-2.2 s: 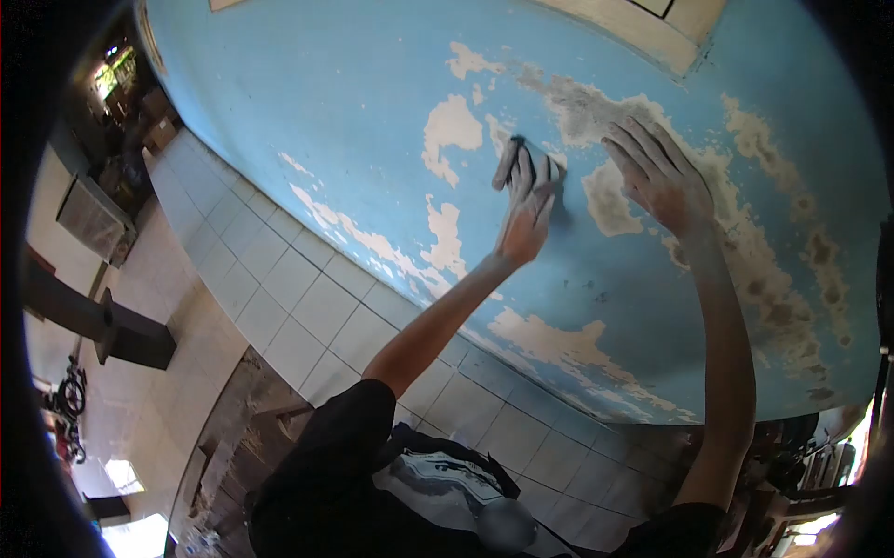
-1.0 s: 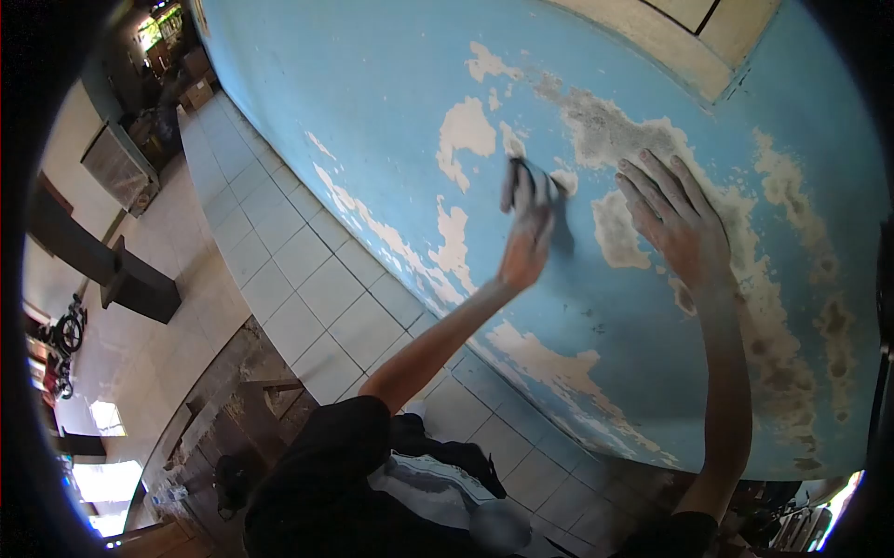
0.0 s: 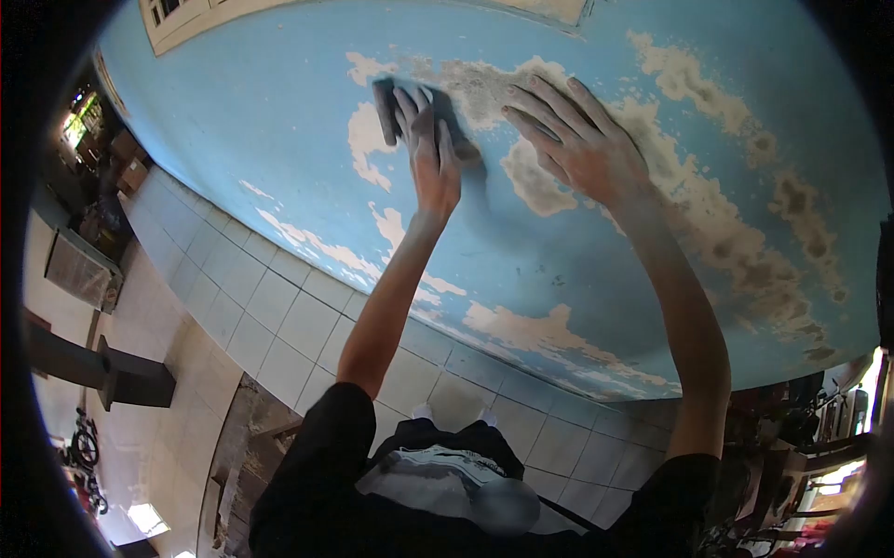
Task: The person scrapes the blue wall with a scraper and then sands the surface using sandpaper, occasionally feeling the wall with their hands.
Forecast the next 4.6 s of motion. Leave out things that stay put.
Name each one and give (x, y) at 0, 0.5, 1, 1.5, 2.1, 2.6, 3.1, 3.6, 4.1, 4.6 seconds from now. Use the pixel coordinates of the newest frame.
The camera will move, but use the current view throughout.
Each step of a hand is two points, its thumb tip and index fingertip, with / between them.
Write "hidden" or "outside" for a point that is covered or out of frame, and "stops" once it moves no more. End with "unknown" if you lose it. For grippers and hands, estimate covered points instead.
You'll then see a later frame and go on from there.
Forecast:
folded blue-gray sandpaper: (409, 110) (512, 188) (439, 106) (493, 168) (476, 118) (496, 161) (446, 54) (485, 142) (391, 109) (490, 136)
left hand: (460, 146)/(452, 114) (521, 220)/(535, 191) (470, 145)/(473, 113) (487, 186)/(507, 164) (502, 155)/(514, 116) (502, 198)/(520, 161) (473, 96)/(470, 59) (492, 171)/(495, 137) (422, 134)/(412, 106) (514, 173)/(519, 129)
right hand: (533, 152)/(512, 108) (540, 151)/(521, 109) (549, 146)/(531, 110) (566, 132)/(555, 100) (629, 151)/(616, 121) (621, 161)/(608, 129) (594, 165)/(575, 128) (600, 170)/(584, 127) stops

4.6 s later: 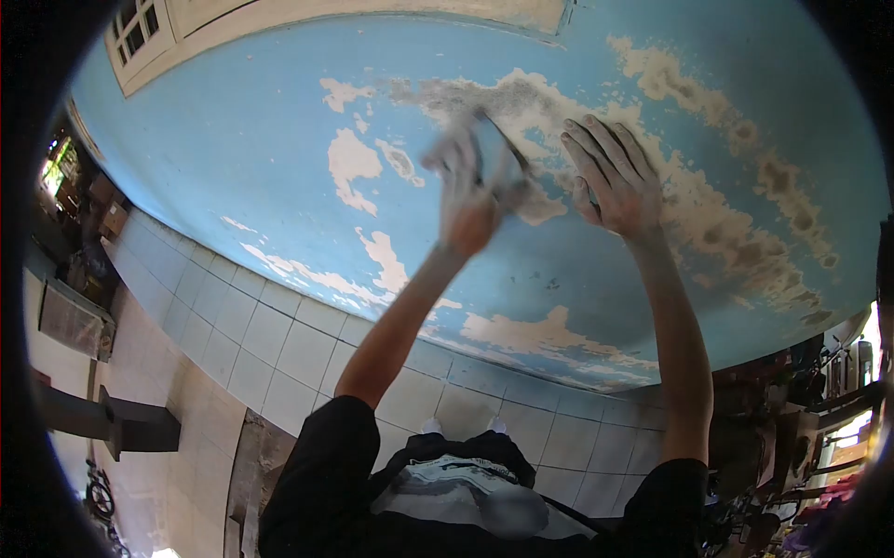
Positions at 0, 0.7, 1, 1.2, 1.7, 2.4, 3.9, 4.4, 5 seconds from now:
folded blue-gray sandpaper: (474, 151) (428, 75) (447, 96) (469, 147) (472, 180) (465, 150) (492, 168) (399, 121) (480, 69)
left hand: (501, 185)/(503, 141) (490, 105)/(446, 57) (499, 128)/(467, 76) (505, 182)/(493, 138) (504, 203)/(494, 162) (508, 182)/(489, 141) (508, 199)/(503, 162) (436, 146)/(407, 114) (528, 115)/(490, 61)
right hand: (587, 174)/(569, 136) (580, 179)/(567, 140) (578, 173)/(567, 137) (572, 169)/(558, 132) (573, 168)/(554, 132) (572, 172)/(556, 137) (601, 168)/(584, 133) (618, 163)/(608, 131) (614, 164)/(603, 129)

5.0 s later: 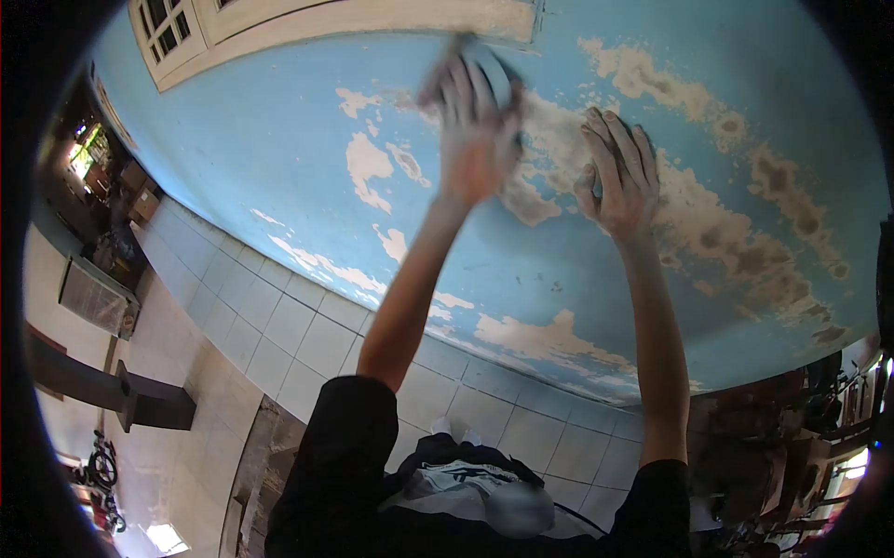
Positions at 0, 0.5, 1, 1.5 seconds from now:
folded blue-gray sandpaper: (471, 80) (487, 146) (495, 161) (473, 78)
left hand: (516, 120)/(480, 72) (523, 178)/(506, 138) (519, 199)/(503, 154) (519, 120)/(483, 74)

